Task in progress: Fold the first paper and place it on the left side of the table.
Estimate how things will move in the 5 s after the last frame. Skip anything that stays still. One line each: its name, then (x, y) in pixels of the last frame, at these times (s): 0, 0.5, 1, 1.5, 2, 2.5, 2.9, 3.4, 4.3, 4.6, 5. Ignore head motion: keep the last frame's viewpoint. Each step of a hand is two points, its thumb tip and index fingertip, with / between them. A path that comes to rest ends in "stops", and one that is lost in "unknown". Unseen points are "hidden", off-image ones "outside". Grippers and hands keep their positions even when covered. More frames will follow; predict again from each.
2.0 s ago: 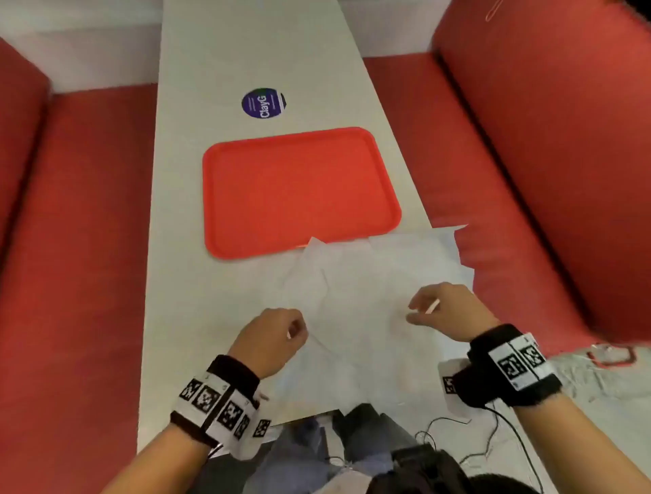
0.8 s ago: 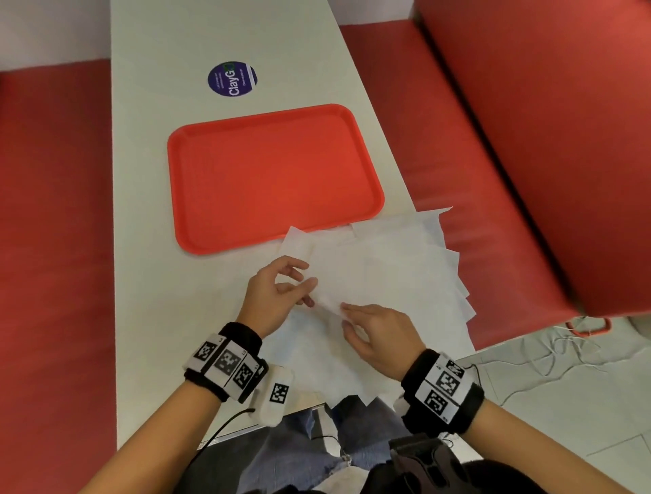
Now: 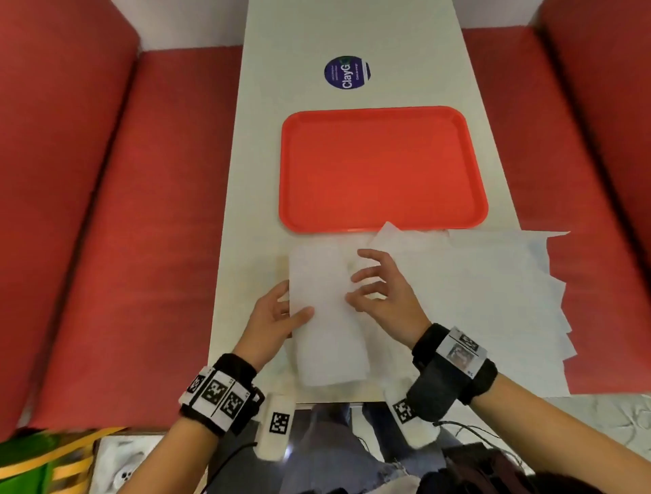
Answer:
white paper sheet: (327, 311) (264, 313) (248, 307) (254, 298) (254, 298) (254, 298) (254, 298) hidden hidden hidden hidden
white paper sheet: (478, 316) (478, 316) (478, 316) (447, 317) (462, 318) (416, 299) (400, 294) (332, 302) (249, 306) stops
left hand: (312, 310)/(306, 281) (257, 324)/(232, 268) (256, 345)/(247, 285) (406, 307)/(410, 284) (438, 303)/(428, 296) (368, 258)/(371, 263) (353, 296)/(325, 237) (291, 311)/(288, 303) (228, 343)/(232, 366) (218, 333)/(209, 380) (340, 297)/(327, 315)
right hand: (348, 295)/(356, 255) (276, 350)/(262, 320) (269, 332)/(250, 307) (476, 312)/(467, 269) (487, 310)/(492, 287) (459, 294)/(466, 260) (447, 270)/(451, 269) (377, 269)/(376, 263) (240, 263)/(236, 255) (274, 246)/(276, 234) (465, 293)/(466, 289)

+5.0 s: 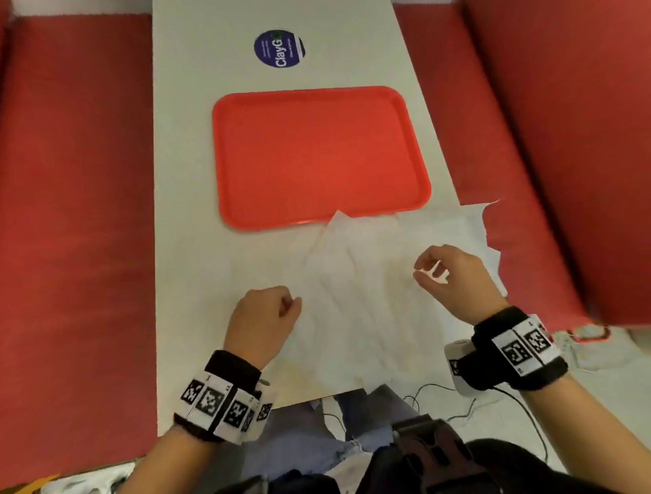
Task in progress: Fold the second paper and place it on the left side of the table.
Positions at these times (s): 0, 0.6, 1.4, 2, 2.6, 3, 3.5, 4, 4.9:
white paper sheet: (381, 300) (381, 300) (397, 287) (399, 269) (304, 295) (258, 308) (239, 306) (210, 316) (215, 325)
left hand: (298, 296)/(286, 318) (409, 262)/(384, 230) (417, 245)/(410, 242) (427, 230)/(429, 218) (278, 257)/(274, 237) (196, 301)/(184, 283) (202, 309)/(203, 295) (186, 310)/(168, 298) (230, 343)/(210, 298)
right hand: (418, 276)/(419, 271) (427, 309)/(434, 278) (430, 307)/(437, 277) (457, 268)/(501, 212) (352, 307)/(346, 284) (306, 297)/(310, 290) (213, 280)/(222, 257) (204, 312)/(214, 270) (295, 297)/(304, 279)

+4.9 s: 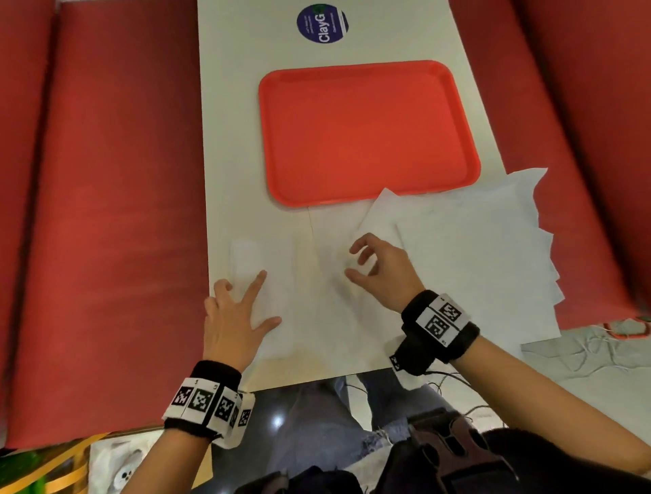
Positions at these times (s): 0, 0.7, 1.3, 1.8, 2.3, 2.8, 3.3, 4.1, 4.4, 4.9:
white paper sheet: (264, 297) (284, 273) (284, 273) (284, 273) (284, 273) (284, 273) hidden hidden hidden hidden
white paper sheet: (473, 267) (464, 260) (497, 254) (467, 265) (452, 270) (331, 265) (272, 275) (273, 278) (274, 282) (278, 275)
left hand: (280, 315)/(261, 271) (418, 273)/(408, 246) (437, 245)/(421, 247) (416, 233)/(416, 240) (404, 245)/(411, 238) (322, 270)/(315, 254) (259, 269)/(246, 261) (259, 275)/(245, 261) (257, 283)/(244, 264) (266, 270)/(251, 248)
right hand: (345, 271)/(354, 254) (466, 268)/(509, 232) (517, 253)/(530, 256) (456, 305)/(453, 292) (461, 267)/(462, 233) (348, 265)/(354, 240) (286, 279)/(279, 244) (287, 273)/(301, 233) (292, 277)/(306, 241) (313, 265)/(327, 229)

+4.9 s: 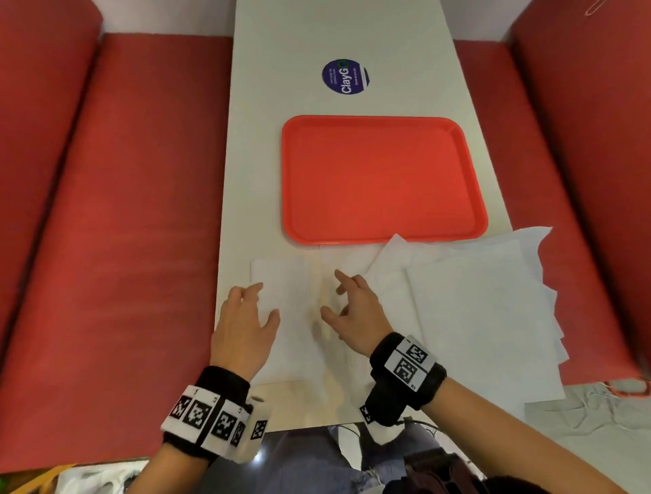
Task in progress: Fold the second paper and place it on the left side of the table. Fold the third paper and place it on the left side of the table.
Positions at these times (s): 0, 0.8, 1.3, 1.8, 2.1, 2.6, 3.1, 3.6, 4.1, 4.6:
white paper sheet: (480, 321) (471, 324) (480, 323) (475, 312) (483, 304) (464, 316) (405, 319) (410, 322) (399, 326) (317, 326)
left hand: (275, 308)/(263, 284) (440, 322)/(441, 300) (433, 306)/(443, 304) (447, 314)/(446, 290) (438, 310)/(432, 285) (439, 327)/(455, 312) (374, 340)/(363, 317) (395, 324)/(371, 307) (380, 329)/(372, 307) (304, 347)/(294, 297)
right hand: (322, 306)/(338, 270) (506, 316)/(528, 291) (511, 314)/(524, 300) (508, 306)/(517, 308) (530, 301)/(542, 298) (463, 344)/(455, 244) (434, 301)/(431, 290) (434, 297)/(432, 289) (396, 298)/(392, 291) (321, 330)/(318, 282)

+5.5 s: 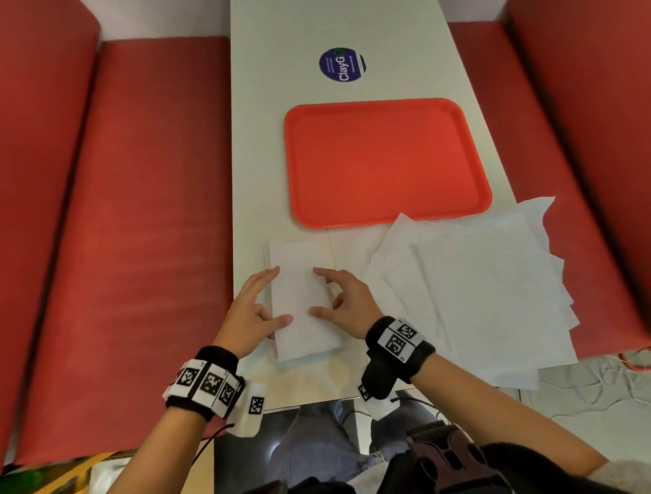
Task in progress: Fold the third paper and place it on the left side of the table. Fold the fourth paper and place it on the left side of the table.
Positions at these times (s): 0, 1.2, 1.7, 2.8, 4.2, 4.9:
white paper sheet: (488, 293) (486, 296) (500, 292) (327, 310) (297, 301) (297, 301)
left hand: (291, 318)/(283, 269) (465, 284)/(454, 254) (463, 274)/(452, 275) (309, 312)/(306, 272) (432, 277)/(432, 265) (445, 276)/(441, 256)
right hand: (310, 306)/(316, 267) (501, 299)/(533, 270) (538, 282)/(547, 288) (339, 293)/(348, 252) (506, 290)/(518, 269) (493, 283)/(516, 269)

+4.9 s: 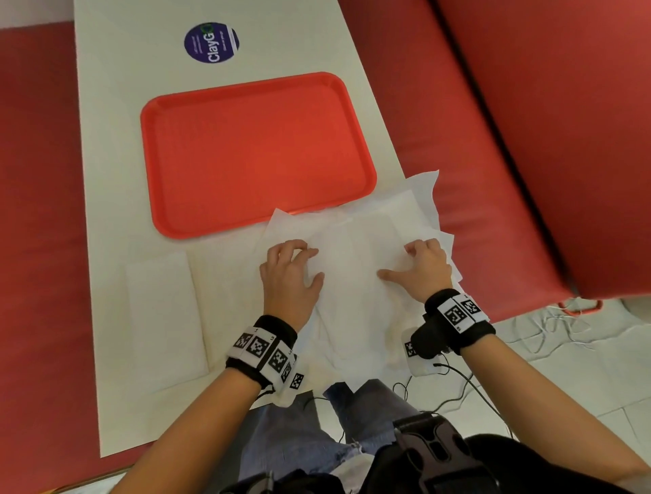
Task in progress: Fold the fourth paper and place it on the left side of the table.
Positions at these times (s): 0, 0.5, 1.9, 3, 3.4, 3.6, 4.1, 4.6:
white paper sheet: (358, 282) (376, 271) (145, 325) (165, 320) stops
white paper sheet: hidden hidden (362, 287) (362, 287) (365, 283) (364, 283) (360, 274) (290, 257)
left hand: (320, 273)/(316, 252) (362, 261)/(347, 206) (149, 341)/(125, 289) (340, 286)/(336, 260) (345, 287)/(323, 255) (345, 283)/(321, 250) (344, 268)/(347, 220) (266, 286)/(248, 261)
right hand: (378, 271)/(405, 251) (390, 267)/(398, 247) (176, 304)/(188, 318) (386, 289)/(393, 275) (385, 288)/(394, 274) (386, 289)/(394, 274) (377, 269)/(401, 201) (314, 230)/(324, 229)

